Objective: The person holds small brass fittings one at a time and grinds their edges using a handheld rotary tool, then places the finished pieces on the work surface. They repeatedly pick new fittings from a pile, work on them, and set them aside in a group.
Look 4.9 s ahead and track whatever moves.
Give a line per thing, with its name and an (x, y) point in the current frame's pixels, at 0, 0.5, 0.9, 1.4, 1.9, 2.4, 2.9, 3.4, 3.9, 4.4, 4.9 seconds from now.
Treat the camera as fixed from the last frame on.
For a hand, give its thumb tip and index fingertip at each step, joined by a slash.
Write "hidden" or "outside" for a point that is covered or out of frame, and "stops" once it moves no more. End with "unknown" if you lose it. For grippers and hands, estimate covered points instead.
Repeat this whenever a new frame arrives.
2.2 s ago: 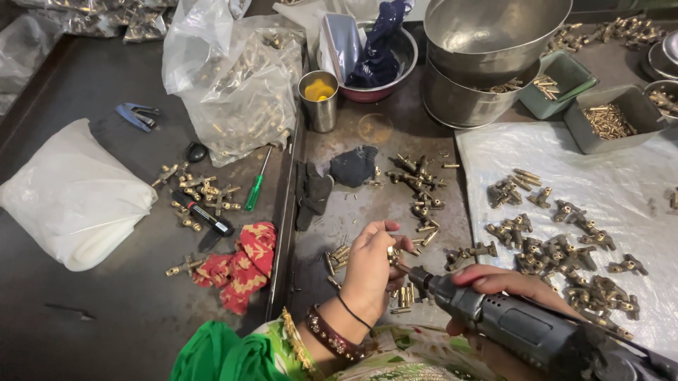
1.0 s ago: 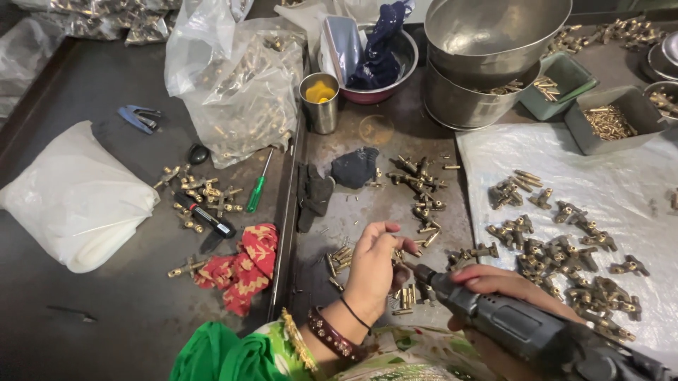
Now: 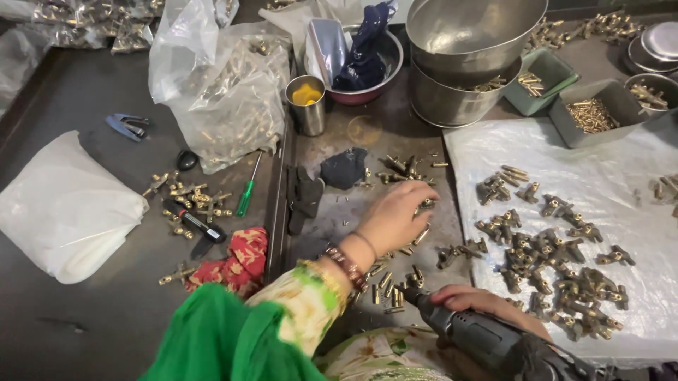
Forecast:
grey handheld rotary tool: (485, 337) (494, 336) (511, 321) (505, 319) (531, 322) (459, 353) (515, 344) (544, 358) (528, 356) (517, 337) (519, 323)
small brass fitting: (422, 207) (403, 224) (369, 261) (370, 261) (362, 278) (362, 290) (361, 277) hidden hidden hidden hidden
left hand: (430, 218)/(435, 202) (404, 229)/(411, 225) (372, 231)/(374, 249) (369, 239)/(385, 227) (366, 245)/(399, 229) (373, 262)/(413, 249) (369, 249)/(395, 232) (406, 217)/(407, 194) (457, 249)/(435, 248) (415, 192)/(425, 181) (396, 201)/(397, 200)
right hand: (446, 347)/(449, 307) (461, 343)/(464, 302) (465, 330)/(473, 283) (461, 329)/(472, 282) (489, 346)/(493, 285) outside/(458, 379) (544, 354)/(518, 330) (561, 368)/(534, 336) (587, 371)/(514, 333) (590, 355)/(499, 319) (510, 331)/(496, 296)

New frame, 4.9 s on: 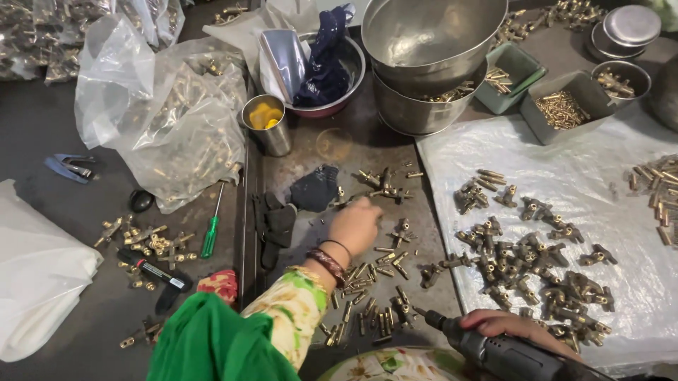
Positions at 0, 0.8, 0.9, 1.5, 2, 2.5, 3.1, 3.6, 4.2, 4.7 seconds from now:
grey handheld rotary tool: (511, 357) (499, 373) (498, 377) outside outside outside outside outside outside outside
small brass fitting: (357, 200) (350, 299) (349, 303) (350, 318) (348, 319) (346, 320) (341, 315) (344, 316) (348, 322) (351, 328)
left hand: (372, 222)/(374, 220) (348, 273)/(364, 275) (346, 279)/(360, 272) (349, 299)/(357, 282) (348, 299)/(354, 285) (345, 302)/(354, 289) (338, 296)/(345, 283) (341, 302)/(347, 285) (344, 303)/(354, 287) (349, 307)/(360, 291)
right hand: (502, 366)/(485, 328) outside/(467, 336) outside/(468, 336) outside/(439, 367) outside outside outside/(412, 378) outside/(422, 364) outside outside

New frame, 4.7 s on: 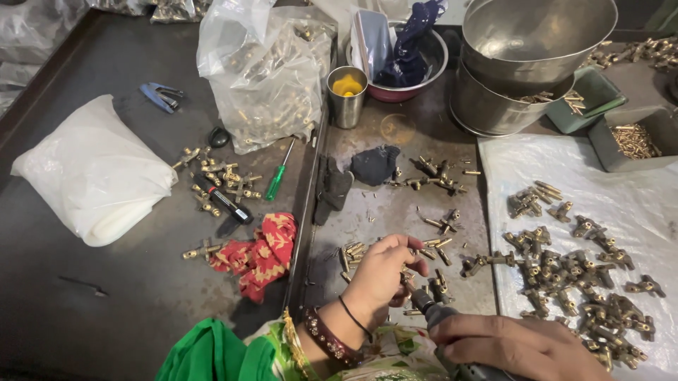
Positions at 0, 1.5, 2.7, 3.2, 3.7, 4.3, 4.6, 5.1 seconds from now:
grey handheld rotary tool: (471, 360) (502, 330) (498, 324) (494, 335) (503, 334) (508, 333) (501, 328) (510, 323)
small brass fitting: (396, 178) (396, 178) (396, 178) (396, 178) (396, 178) (380, 168) (425, 196) (532, 175)
small brass fitting: (416, 183) (416, 183) (416, 183) (416, 183) (416, 183) (416, 183) (418, 177) (421, 168)
left hand: (408, 257)/(419, 247) (392, 233)/(407, 204) (402, 243)/(410, 227) (403, 257)/(398, 255) (460, 219)/(457, 198) (395, 186)/(397, 185) (435, 204)/(434, 188) (424, 186)/(429, 174)
right hand: (480, 379)/(455, 354) (482, 333)/(471, 296) (484, 334)/(473, 297) (478, 344)/(468, 307) (486, 344)/(476, 305) (490, 331)/(484, 305) (492, 330)/(483, 304) (503, 324)/(486, 302)

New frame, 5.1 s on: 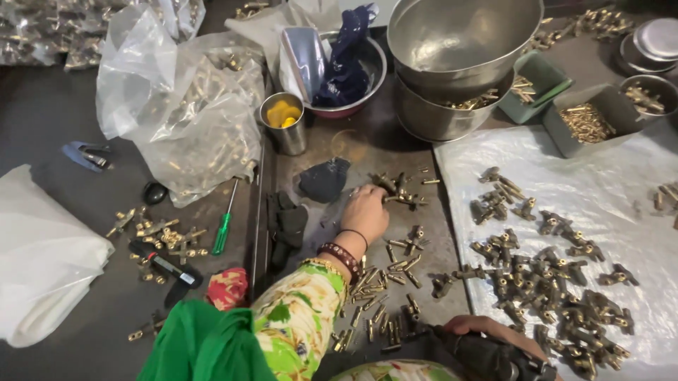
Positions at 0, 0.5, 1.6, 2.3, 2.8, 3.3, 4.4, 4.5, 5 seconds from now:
grey handheld rotary tool: (485, 352) (485, 331) outside outside outside outside outside outside outside
small brass fitting: (373, 193) (369, 235) (326, 376) outside outside outside (321, 377) (321, 378) (315, 376)
left hand: (381, 210)/(384, 195) (371, 228)/(385, 220) (344, 319)/(349, 299) (349, 333)/(363, 317) (349, 337)/(363, 320) (350, 327)/(362, 311) (343, 324)/(353, 303) (345, 325)/(353, 304) (337, 322)/(344, 297)
right hand: (478, 355)/(459, 332) (461, 354)/(450, 313) outside outside outside outside outside outside outside

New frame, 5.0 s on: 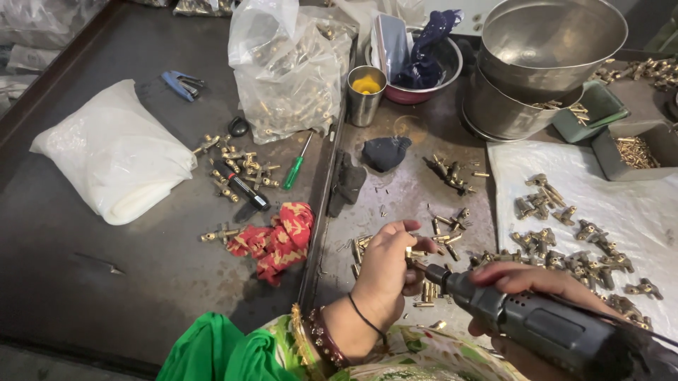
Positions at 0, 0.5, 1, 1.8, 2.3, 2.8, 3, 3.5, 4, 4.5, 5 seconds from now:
grey handheld rotary tool: (540, 322) (533, 314) (537, 307) (531, 306) (514, 342) (479, 348) (475, 345) (508, 342) (534, 334) (528, 338) (527, 327)
small brass fitting: (410, 257) (408, 255) (401, 251) (402, 255) (411, 268) (413, 275) (412, 274) (402, 263) (400, 258) stops
left hand: (411, 240)/(415, 226) (401, 235)/(408, 224) (398, 237)/(398, 222) (402, 238)/(406, 225) (413, 251)/(421, 238) (419, 258)/(428, 246) (413, 253)/(420, 240) (404, 249)/(408, 237) (402, 239)/(404, 227) (402, 241)/(406, 228) (398, 237)/(402, 222)
right hand: (493, 329)/(502, 283) (482, 331)/(485, 281) (492, 329)/(498, 273) (483, 331)/(492, 272) (497, 351)/(473, 318) (485, 326)/(467, 347) (494, 372)/(453, 337) (512, 361)/(482, 328) (492, 334)/(499, 293) (499, 344)/(492, 300) (479, 336)/(487, 289)

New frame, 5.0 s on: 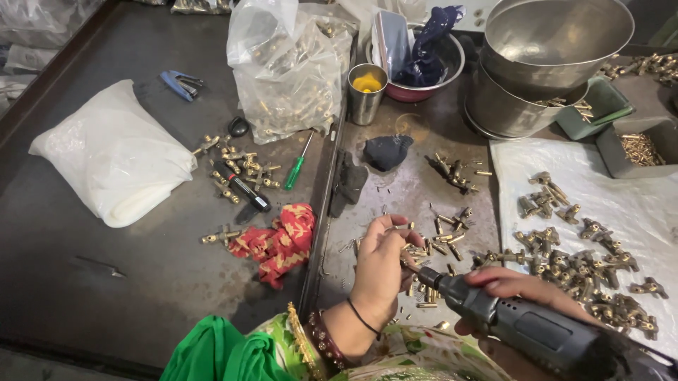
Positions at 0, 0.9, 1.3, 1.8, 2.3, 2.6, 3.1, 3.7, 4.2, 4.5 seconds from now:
grey handheld rotary tool: (532, 328) (544, 332) (548, 339) (552, 340) (547, 330) (543, 339) (544, 341) (580, 312) (584, 322) (589, 327)
small brass fitting: (461, 220) (461, 220) (461, 220) (461, 220) (461, 220) (457, 213) (452, 203) (431, 223) (432, 245) (432, 253)
left hand: (401, 237)/(404, 221) (461, 242)/(472, 202) (452, 229)/(461, 200) (479, 228)/(487, 200) (461, 237)/(435, 239) (495, 206)/(509, 198) (445, 217)/(454, 214) (432, 198)/(447, 212) (428, 225)/(436, 216) (428, 233)/(432, 228)
right hand: (483, 337)/(491, 289) (519, 344)/(522, 309) (516, 349)/(520, 314) (520, 351)/(522, 315) (518, 344)/(519, 309) (517, 352)/(520, 315) (515, 351)/(516, 316) (546, 327)/(554, 285) (545, 339)/(549, 286) (549, 348)/(549, 291)

